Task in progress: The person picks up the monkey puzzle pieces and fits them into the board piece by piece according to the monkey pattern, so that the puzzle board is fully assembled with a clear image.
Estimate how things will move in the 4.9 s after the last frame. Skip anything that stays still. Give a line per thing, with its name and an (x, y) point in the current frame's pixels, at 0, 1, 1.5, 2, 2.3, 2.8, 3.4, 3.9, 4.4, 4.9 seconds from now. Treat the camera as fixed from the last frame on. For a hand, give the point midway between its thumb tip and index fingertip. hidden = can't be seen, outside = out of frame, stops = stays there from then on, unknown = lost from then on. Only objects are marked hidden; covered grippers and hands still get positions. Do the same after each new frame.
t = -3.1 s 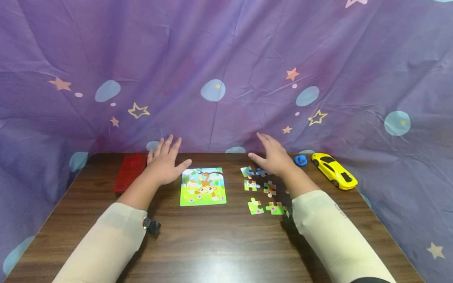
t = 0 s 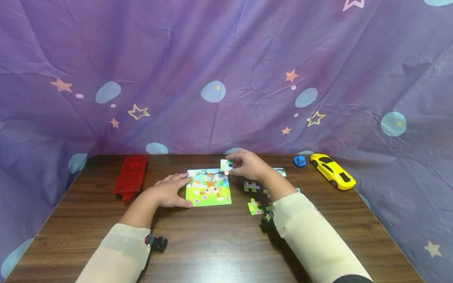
pale blue and green corner puzzle piece: (226, 166) (194, 176) stops
right hand: (234, 165) (204, 174) (204, 176) (204, 176) (204, 174) (227, 159) (260, 160) (271, 165) (270, 169) (267, 168)

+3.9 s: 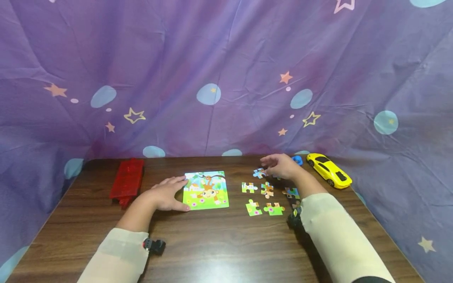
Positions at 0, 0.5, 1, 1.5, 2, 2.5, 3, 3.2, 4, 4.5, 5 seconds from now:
blue puzzle piece with branch and monkey tail: (260, 173) (260, 173) (258, 169) (245, 168) (225, 174) (211, 177) (206, 178) stops
right hand: (268, 166) (267, 170) (264, 169) (252, 166) (233, 170) (221, 172) (214, 176) stops

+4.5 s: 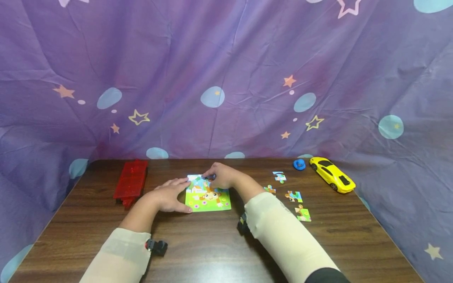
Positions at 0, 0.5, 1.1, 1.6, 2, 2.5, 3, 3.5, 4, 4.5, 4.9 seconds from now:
light blue corner puzzle piece with branch: (279, 177) (279, 177) (279, 177) (279, 177) (279, 177) (281, 175) (282, 176) (279, 174) (253, 171) (231, 172) (220, 177)
right hand: (214, 181) (214, 179) (247, 166) (273, 166) (279, 170) (284, 173) (284, 176) (281, 176) (257, 171) (235, 172) (225, 177)

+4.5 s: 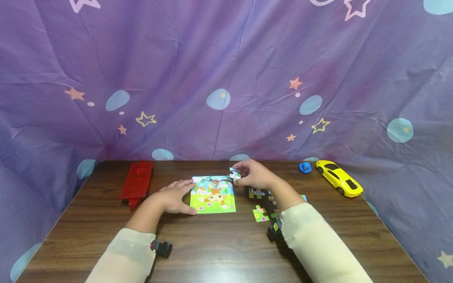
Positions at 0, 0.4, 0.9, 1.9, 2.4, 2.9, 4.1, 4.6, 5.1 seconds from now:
light blue corner puzzle piece with branch: (236, 174) (225, 179) stops
white and green edge puzzle piece: (256, 193) (256, 193) (256, 193) (256, 193) (256, 193) (256, 193) (256, 193) (257, 191) (240, 191)
right hand: (240, 175) (230, 179) (228, 183) (228, 184) (233, 180) (255, 178) (263, 191) (263, 189) (246, 186)

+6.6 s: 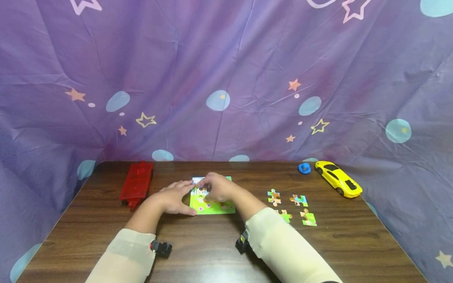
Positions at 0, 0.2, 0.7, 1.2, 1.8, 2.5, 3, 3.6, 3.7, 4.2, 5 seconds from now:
orange puzzle piece with monkey face: (274, 197) (274, 197) (274, 197) (274, 197) (274, 197) (274, 197) (274, 197) (274, 198) (275, 198) (275, 199) (244, 189)
right hand: (209, 193) (209, 193) (207, 193) (206, 193) (222, 185) (267, 186) (278, 189) (279, 196) (280, 196) (280, 196) (251, 188)

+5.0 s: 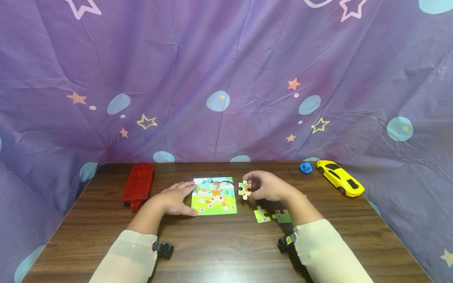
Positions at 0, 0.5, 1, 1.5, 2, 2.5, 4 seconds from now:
orange puzzle piece with monkey face: (245, 189) (223, 193) (215, 193) stops
right hand: (252, 188) (233, 187) (224, 192) (223, 192) (223, 194) (222, 193) (306, 188)

